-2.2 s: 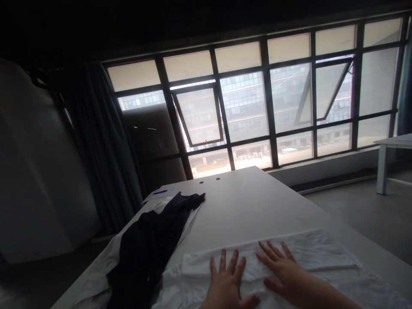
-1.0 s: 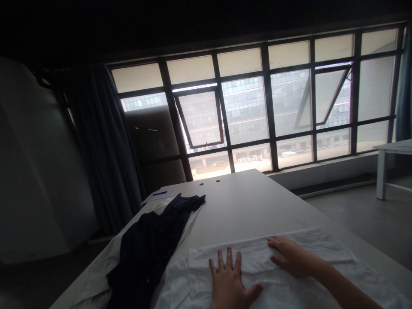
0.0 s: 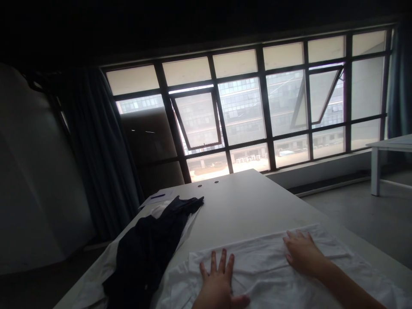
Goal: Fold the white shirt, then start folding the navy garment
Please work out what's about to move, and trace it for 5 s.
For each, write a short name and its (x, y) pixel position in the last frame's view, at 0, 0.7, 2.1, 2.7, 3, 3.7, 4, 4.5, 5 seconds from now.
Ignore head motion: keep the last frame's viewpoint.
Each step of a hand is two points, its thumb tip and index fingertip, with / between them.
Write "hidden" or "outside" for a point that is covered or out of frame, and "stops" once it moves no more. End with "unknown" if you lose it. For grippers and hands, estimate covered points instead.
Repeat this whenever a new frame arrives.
left hand: (247, 297)/(235, 255) (256, 289)/(242, 254) unknown

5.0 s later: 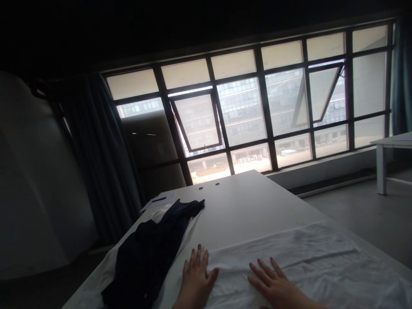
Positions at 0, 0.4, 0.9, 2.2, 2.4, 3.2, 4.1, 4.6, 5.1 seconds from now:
white shirt: (283, 271) (283, 270) (282, 270) (257, 255) (254, 257) (256, 257) (255, 257) (251, 256) (257, 262)
left hand: (216, 268)/(206, 252) (218, 269)/(223, 258) (219, 268)/(222, 257) (249, 302)/(246, 270) (252, 303)/(247, 268) (229, 289)/(232, 266) outside/(256, 300) (233, 276)/(234, 288) (241, 293)/(242, 302)
right hand: outside/(247, 281) outside outside (264, 277)/(262, 255) (261, 273)/(258, 248) (298, 265)/(286, 245) outside/(280, 289) (283, 283)/(284, 288) (293, 278)/(286, 273)

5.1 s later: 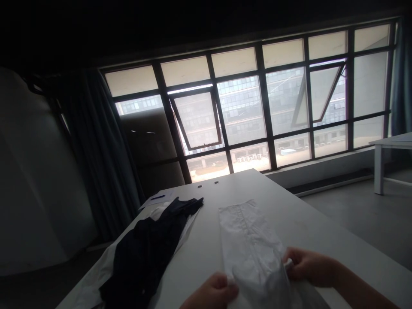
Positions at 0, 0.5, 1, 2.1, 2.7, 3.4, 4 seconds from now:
white shirt: (254, 259) (256, 257) (255, 258) (253, 258) (260, 241) stops
left hand: (238, 290)/(238, 298) (232, 271)/(227, 259) (230, 270)/(222, 248) unknown
right hand: (290, 276)/(283, 271) (280, 249)/(278, 244) (279, 248)/(278, 244) (275, 252)/(270, 248) (273, 269)/(263, 263) (268, 283)/(256, 277) (262, 281)/(256, 281)

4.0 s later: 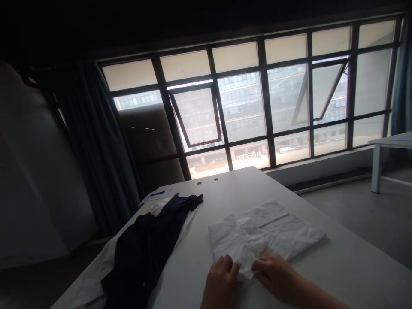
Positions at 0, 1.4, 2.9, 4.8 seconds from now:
white shirt: (262, 237) (271, 235) (269, 236) (268, 238)
left hand: (231, 276)/(239, 269) (229, 270)/(241, 264) (250, 303)/(256, 276) (243, 284)/(243, 286)
right hand: (261, 274)/(255, 275) (268, 261)/(263, 263) (272, 268)/(267, 273) (261, 282)/(262, 283)

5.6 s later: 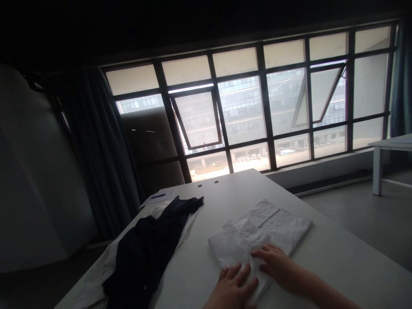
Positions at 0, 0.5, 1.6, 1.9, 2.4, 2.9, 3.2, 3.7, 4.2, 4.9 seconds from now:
white shirt: (259, 243) (248, 246) (252, 244) (254, 242) (266, 243) (268, 245) stops
left hand: (255, 308)/(259, 282) outside/(275, 308) (226, 264)/(225, 250) (220, 256)/(223, 252) (252, 297)/(250, 288) (258, 303)/(254, 278) (241, 276)/(244, 259) (248, 259)/(246, 253) (250, 257)/(249, 255) (246, 255)/(246, 254)
right hand: (263, 267)/(252, 255) (262, 269)/(253, 263) (257, 294)/(240, 279) (266, 302)/(252, 284) (267, 259)/(263, 258) (261, 274)/(251, 266) (250, 307)/(253, 306) (245, 303)/(253, 302) outside/(252, 305) outside

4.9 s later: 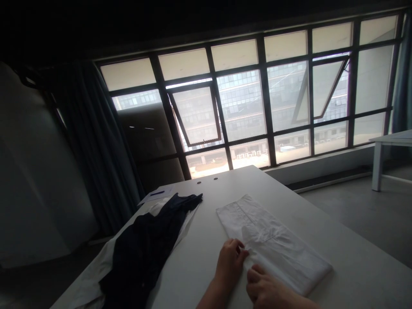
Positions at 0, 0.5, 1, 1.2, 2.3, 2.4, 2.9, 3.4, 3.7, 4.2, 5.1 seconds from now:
white shirt: (269, 242) (269, 242) (269, 242) (269, 243) (270, 244) (269, 245) (263, 248) (240, 252) (234, 247) (234, 245) (249, 249)
left hand: (244, 253)/(244, 252) (243, 252)/(243, 256) (242, 253)/(242, 256) (242, 253)/(242, 255) (267, 286)/(269, 271) (280, 308)/(280, 274) outside/(278, 278) (244, 259)/(233, 252) (248, 271)/(235, 244) (271, 297)/(264, 258) (272, 290)/(261, 253)
right hand: outside/(257, 308) outside outside outside (263, 255)/(255, 241) (266, 251)/(258, 237) (270, 242)/(268, 229) (264, 255)/(267, 259) (261, 260)/(263, 262) (267, 249)/(263, 247) (273, 240)/(273, 230)

